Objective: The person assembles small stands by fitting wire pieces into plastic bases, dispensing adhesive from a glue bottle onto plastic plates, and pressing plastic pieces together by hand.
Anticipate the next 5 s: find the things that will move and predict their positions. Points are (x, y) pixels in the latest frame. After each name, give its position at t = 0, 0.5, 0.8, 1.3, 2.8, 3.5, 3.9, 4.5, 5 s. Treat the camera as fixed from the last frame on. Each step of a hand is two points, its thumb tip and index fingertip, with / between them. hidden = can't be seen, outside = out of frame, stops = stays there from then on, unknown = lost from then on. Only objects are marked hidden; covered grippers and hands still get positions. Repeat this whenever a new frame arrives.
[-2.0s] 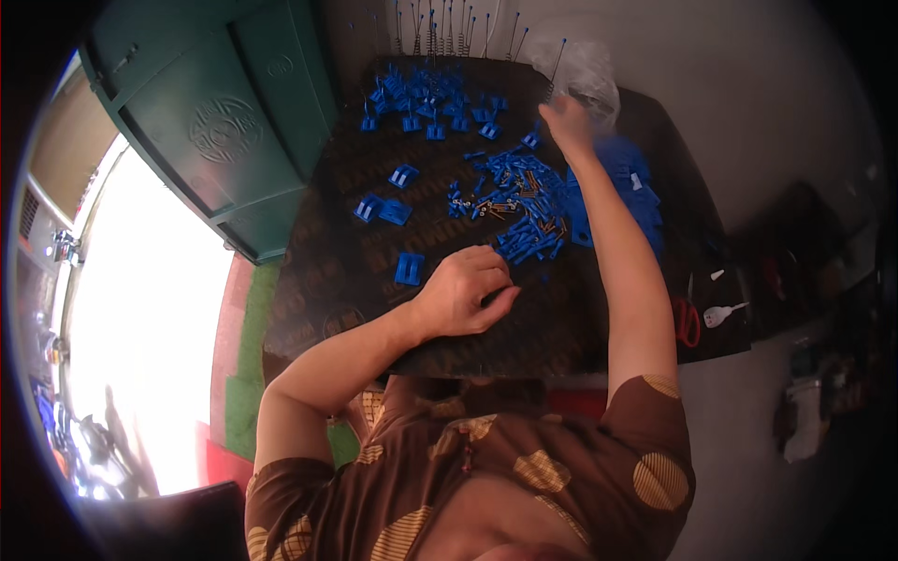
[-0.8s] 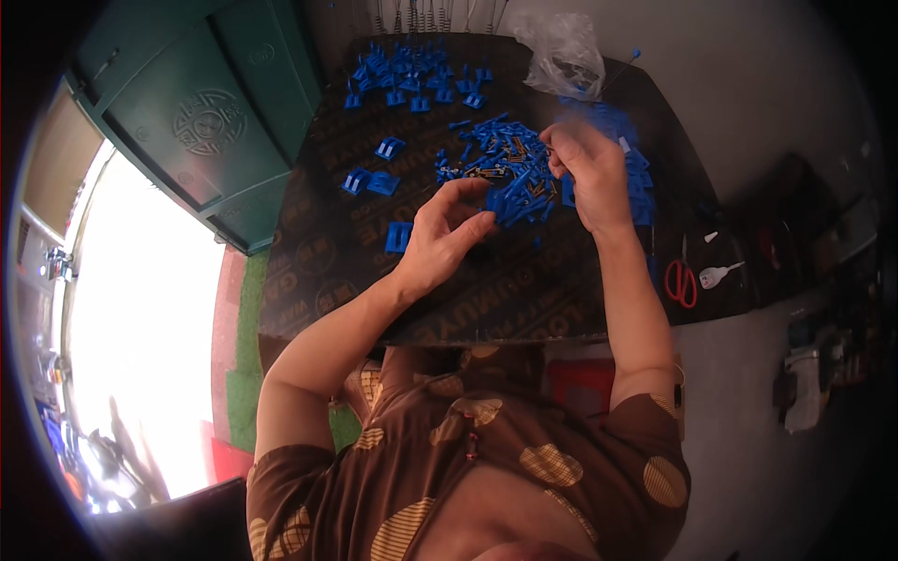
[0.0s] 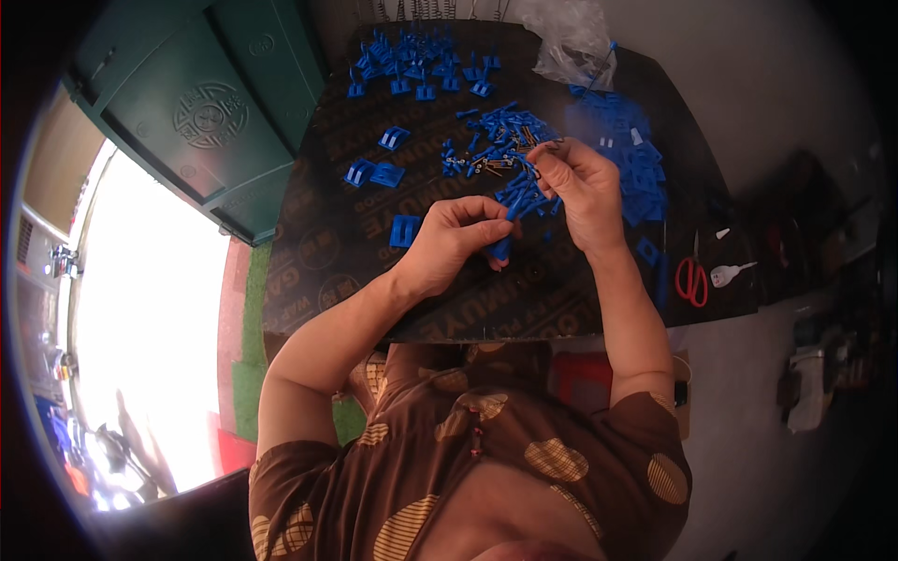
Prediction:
blue stand with spring wire: (542, 163) (510, 164) (515, 167) (521, 162) (526, 165) (535, 169) (530, 171) (573, 76) (556, 60)
left hand: (506, 226)/(512, 223) (493, 220)/(508, 224) (493, 222)/(506, 229) (495, 222)/(510, 232) (497, 226)/(515, 226) (500, 222)/(507, 219) (501, 224)/(510, 218) (496, 219)/(486, 182) (509, 244)/(511, 225)
right hand: (540, 159)/(531, 160) (522, 189)/(509, 189) (505, 214)/(501, 206) (511, 213)/(505, 209) (512, 213)/(507, 213) (514, 195)/(512, 194) (512, 200)/(511, 200) (552, 91)/(552, 102) (545, 69)/(547, 77)

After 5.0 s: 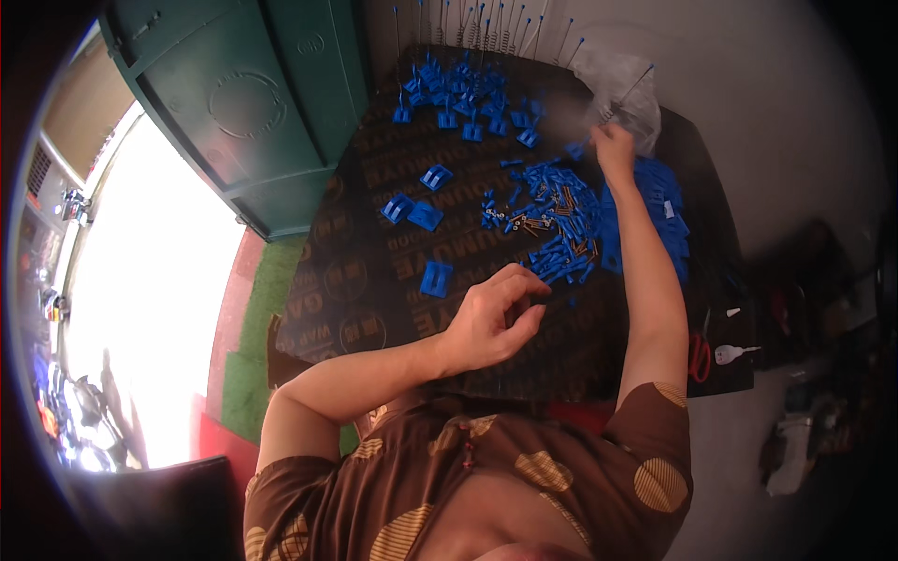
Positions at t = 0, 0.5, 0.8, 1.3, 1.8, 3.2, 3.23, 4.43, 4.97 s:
blue plastic base plate: (436, 278) (436, 278) (436, 278) (436, 278) (436, 278) (445, 275) (447, 276) (459, 287) (459, 287)
left hand: (538, 310)/(544, 293) (540, 314)/(545, 303) (537, 312)/(544, 301) (546, 354)/(548, 340) (544, 348)/(544, 337) (439, 286)/(437, 260) (441, 287)/(439, 261) (462, 210)/(460, 203) (463, 212)/(463, 206)
right hand: (592, 126)/(593, 133) (582, 121)/(586, 125) (584, 123)/(588, 123) (597, 158)/(593, 154) (577, 263)/(571, 256) (592, 347)/(586, 339) (592, 348)/(586, 339) (499, 131)/(507, 122) (473, 94)/(483, 93)

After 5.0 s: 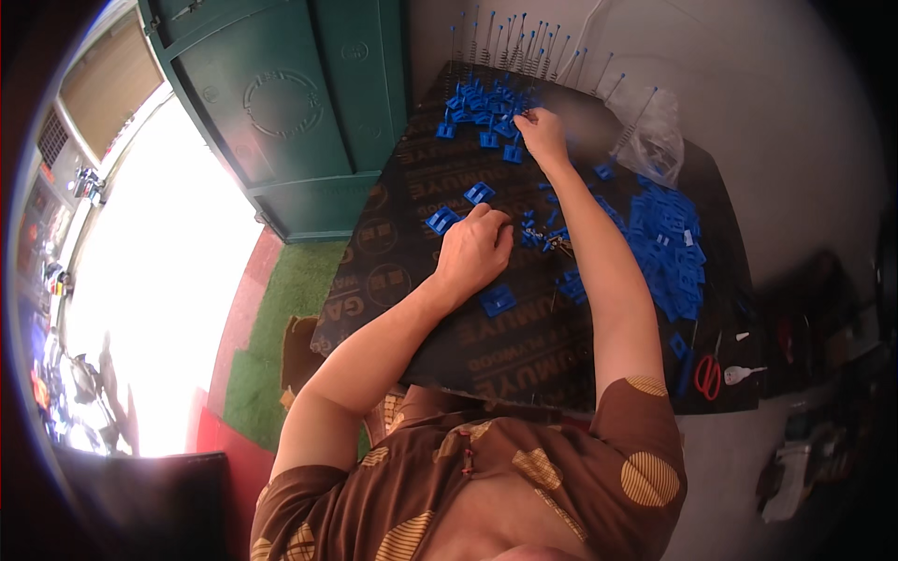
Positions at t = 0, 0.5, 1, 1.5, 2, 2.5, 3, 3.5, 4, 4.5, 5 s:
blue stand with spring wire: (523, 119) (540, 127) (573, 175) (571, 206) (575, 226) (576, 227) (581, 224) (588, 220) (561, 143) (531, 121) (530, 122)
left hand: (506, 229)/(506, 223) (499, 216)/(492, 199) (530, 231)/(533, 213) (535, 243)/(538, 244) (541, 255)/(544, 257) (542, 256)/(545, 258) (544, 257)/(546, 261) (545, 258)/(549, 253) (525, 245)/(523, 218) (533, 266)/(540, 245) (534, 268)/(540, 250)
right hand: (514, 117)/(523, 117) (533, 122)/(538, 129) (560, 171)/(559, 182) (562, 210)/(557, 208) (555, 239)/(551, 240) (555, 240)/(554, 245) (571, 233)/(561, 232) (580, 225)/(574, 227) (554, 142)/(553, 149) (523, 119)/(527, 124) (519, 120)/(525, 122)

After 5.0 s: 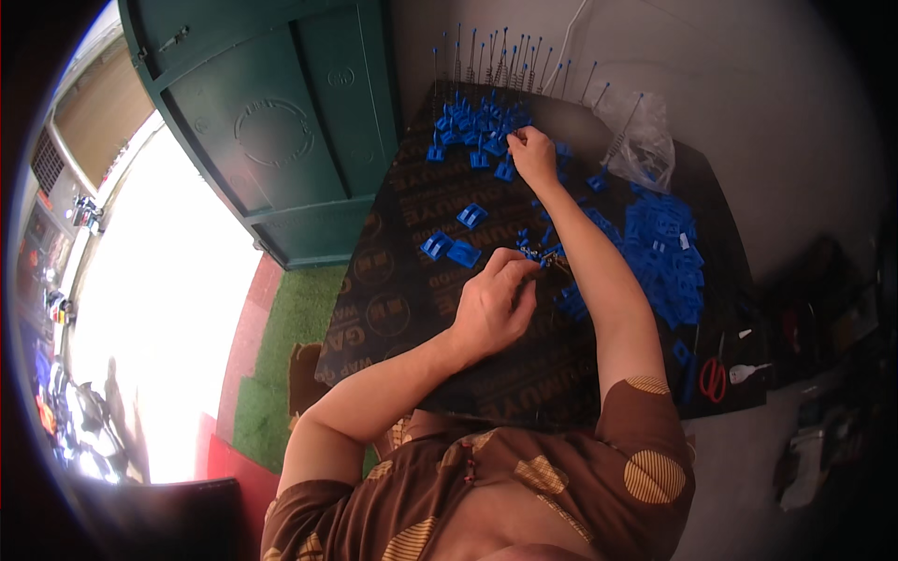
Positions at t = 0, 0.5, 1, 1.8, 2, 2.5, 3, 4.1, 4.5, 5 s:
left hand: (530, 285)/(534, 268) (423, 203)/(428, 185) (468, 218)/(466, 214) (514, 284)/(510, 256) (524, 238)/(521, 215) (565, 201)/(564, 198) (567, 297)/(560, 289) (510, 218)/(495, 211) (511, 222)/(500, 213) (508, 220)/(501, 215)
right hand: (507, 135)/(514, 137) (565, 181)/(562, 175) (663, 298)/(653, 292) (641, 364)/(638, 355) (640, 365)/(639, 356) (637, 369)/(639, 362) stops

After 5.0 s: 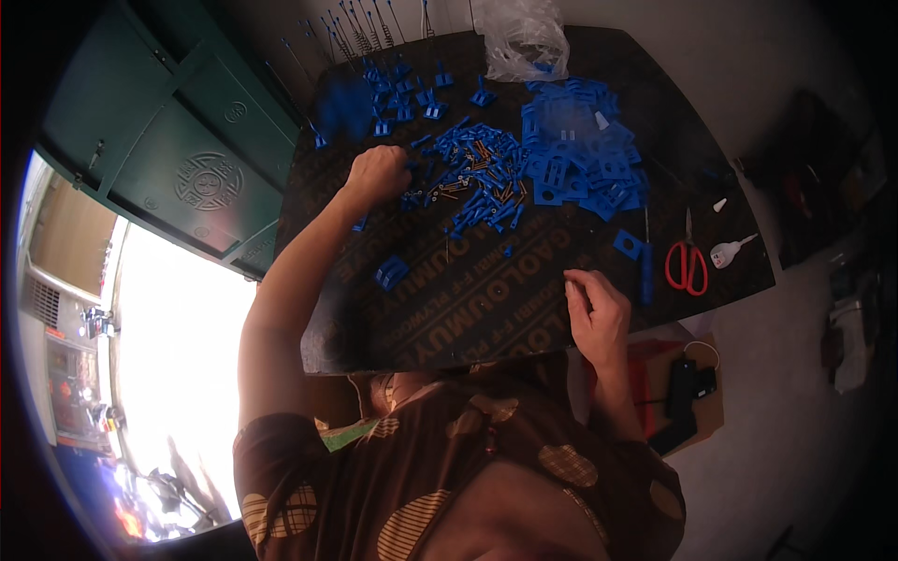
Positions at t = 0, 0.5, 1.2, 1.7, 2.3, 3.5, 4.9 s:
left hand: (400, 173)/(395, 171) (399, 172)/(393, 171) (379, 169)/(375, 169) (389, 187)/(388, 189) (405, 179)/(401, 176) (406, 144)/(409, 140) (445, 134)/(467, 127)

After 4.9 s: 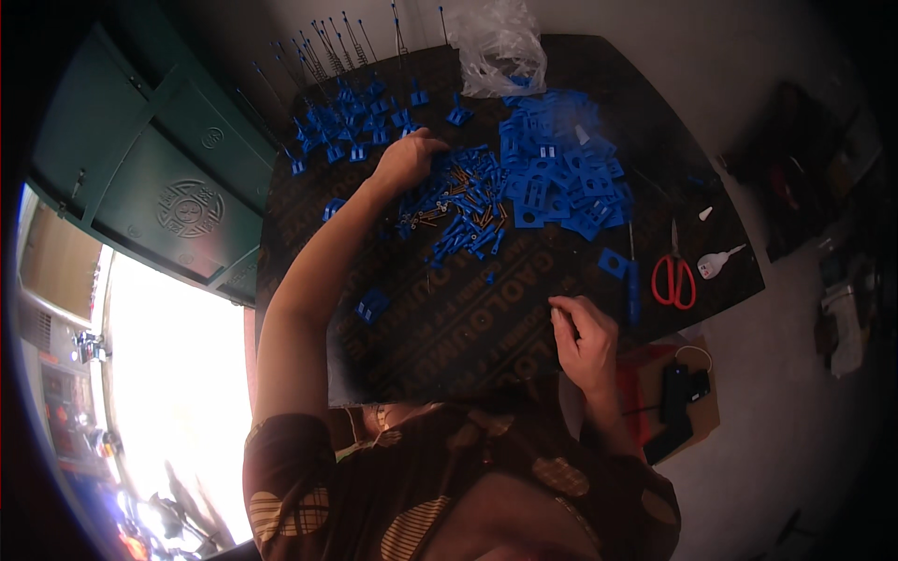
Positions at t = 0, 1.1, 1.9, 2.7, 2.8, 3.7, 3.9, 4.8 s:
left hand: (423, 155)/(444, 146) (455, 158)/(482, 150) (408, 169)/(432, 148) (369, 249)/(379, 227) stops
right hand: (558, 310)/(557, 302) (561, 310)/(557, 300) (558, 307)/(557, 300) (517, 214)/(519, 205) (515, 202)/(517, 194) (485, 144)/(483, 137) (485, 147)/(485, 136) (475, 166)/(472, 154)

